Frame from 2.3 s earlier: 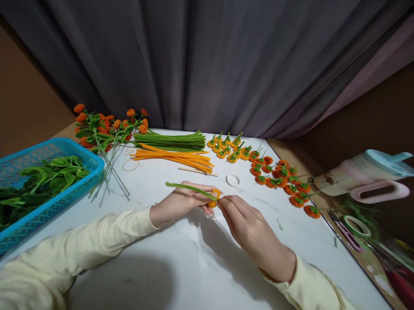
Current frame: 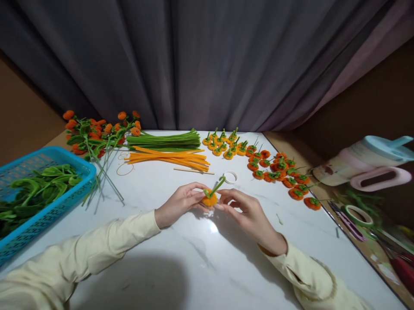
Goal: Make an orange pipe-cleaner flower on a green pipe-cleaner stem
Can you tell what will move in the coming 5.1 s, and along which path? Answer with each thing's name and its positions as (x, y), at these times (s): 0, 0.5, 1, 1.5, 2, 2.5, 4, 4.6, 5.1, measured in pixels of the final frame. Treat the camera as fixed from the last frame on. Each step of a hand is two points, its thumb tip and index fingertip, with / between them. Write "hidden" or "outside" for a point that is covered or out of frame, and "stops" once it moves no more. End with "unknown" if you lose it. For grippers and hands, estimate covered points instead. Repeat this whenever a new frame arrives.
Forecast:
orange pipe-cleaner flower with green stem: (210, 198) (211, 209) (213, 204) (213, 207) (215, 204) (212, 197) (212, 209) stops
left hand: (210, 193)/(211, 191) (214, 205)/(208, 210) (210, 203)/(214, 199) (213, 204)/(208, 200) (212, 202)/(210, 200) (206, 198)/(212, 188) (208, 216)/(217, 202) (208, 214)/(216, 201) (208, 215)/(214, 206)
right hand: (219, 203)/(216, 195) (211, 213)/(206, 205) (212, 212)/(207, 199) (212, 216)/(212, 205) (215, 211)/(214, 203) (230, 206)/(219, 202) (218, 212)/(213, 205) (216, 215)/(212, 211) (215, 217)/(212, 212)

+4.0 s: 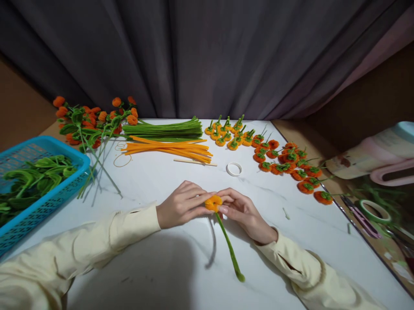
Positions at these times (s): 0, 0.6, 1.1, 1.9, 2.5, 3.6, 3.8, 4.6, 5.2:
orange pipe-cleaner flower with green stem: (213, 204) (212, 202) (212, 204) (211, 202) (207, 199) (205, 205) (207, 213) (206, 205) (209, 203)
left hand: (210, 211)/(220, 196) (210, 209)/(218, 195) (209, 210)/(216, 201) (212, 203)/(214, 202) (210, 192)/(211, 192) (210, 197)/(208, 198) (212, 206)/(212, 206) (208, 207)/(214, 203) (212, 204)/(212, 198)
right hand: (220, 208)/(215, 200) (218, 210)/(213, 206) (217, 213)/(214, 207) (220, 206)/(220, 196) (225, 199)/(218, 193) (239, 218)/(248, 236) (245, 227)/(235, 215) (200, 160)/(196, 162) (247, 205)/(219, 206)

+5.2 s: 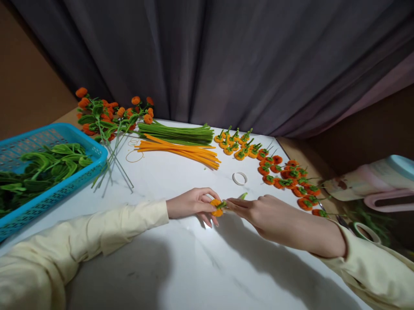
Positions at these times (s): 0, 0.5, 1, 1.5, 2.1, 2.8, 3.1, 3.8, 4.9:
orange pipe-cleaner flower with green stem: (218, 208) (216, 205) (214, 203) (213, 203) (214, 205) (215, 202) (214, 204) (212, 195) (216, 198)
thin wooden stick: hidden hidden hidden hidden (258, 227) (260, 235) (268, 249) (244, 206) (233, 196)
left hand: (223, 209)/(221, 203) (220, 211)/(217, 202) (215, 209)/(214, 204) (213, 208)/(215, 205) (215, 218)/(220, 196) (213, 205)/(221, 196) (213, 200)/(219, 202) (215, 187)/(216, 191) (221, 207)/(217, 193)
right hand: (254, 214)/(227, 212) (255, 222)/(226, 209) (244, 223)/(222, 211) (224, 214)/(217, 216) (223, 209)/(213, 208) (224, 213)/(211, 211) (222, 213)/(211, 212) (234, 206)/(224, 200) (245, 204)/(233, 199)

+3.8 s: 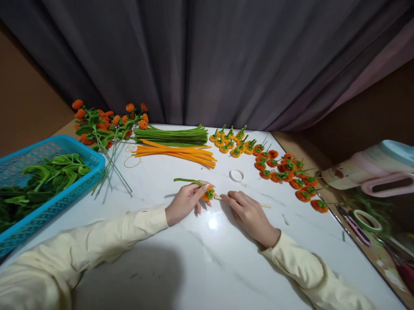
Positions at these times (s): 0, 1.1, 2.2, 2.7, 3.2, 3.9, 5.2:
orange pipe-cleaner flower with green stem: (208, 193) (213, 195) (216, 199) (217, 200) (217, 205) (216, 204) (217, 201)
thin wooden stick: (241, 201) (231, 193) hidden hidden hidden hidden hidden
left hand: (210, 185)/(213, 189) (218, 204)/(213, 191) (217, 200)/(218, 192) (220, 204)/(218, 196) (221, 214)/(217, 200) (221, 214)/(217, 199) (220, 212)/(217, 197)
right hand: (232, 202)/(222, 197) (242, 200)/(231, 195) (228, 210)/(213, 199) (228, 207)/(220, 200) (219, 201)/(225, 212) (220, 203)/(222, 212) (223, 202)/(224, 206)

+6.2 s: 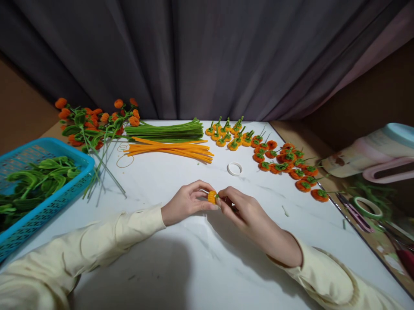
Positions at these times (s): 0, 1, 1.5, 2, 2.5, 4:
orange pipe-cleaner flower with green stem: (213, 197) (213, 194) (206, 189) (209, 204) (207, 213) (214, 200)
thin wooden stick: hidden hidden (222, 186) (246, 197) stops
left hand: (217, 208)/(213, 193) (217, 201)/(213, 191) (209, 178)/(212, 186) (216, 191)/(214, 203) (217, 196)/(214, 214) (216, 198)/(220, 199)
right hand: (221, 201)/(220, 206) (221, 197)/(219, 202) (224, 186)/(224, 189) (220, 208)/(216, 210) (209, 213)/(216, 216) (219, 205)/(218, 211)

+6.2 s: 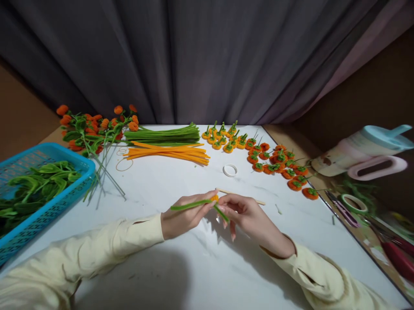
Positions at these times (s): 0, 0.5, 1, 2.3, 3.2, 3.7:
left hand: (210, 207)/(220, 196) (212, 199)/(216, 202) (212, 197)/(218, 190) (214, 198)/(216, 195) (216, 205)/(219, 195) (216, 200)/(218, 195)
right hand: (215, 205)/(216, 212) (227, 209)/(215, 212) (214, 203)/(216, 210) (224, 203)/(223, 207) (220, 207)/(218, 201) (221, 207)/(222, 207)

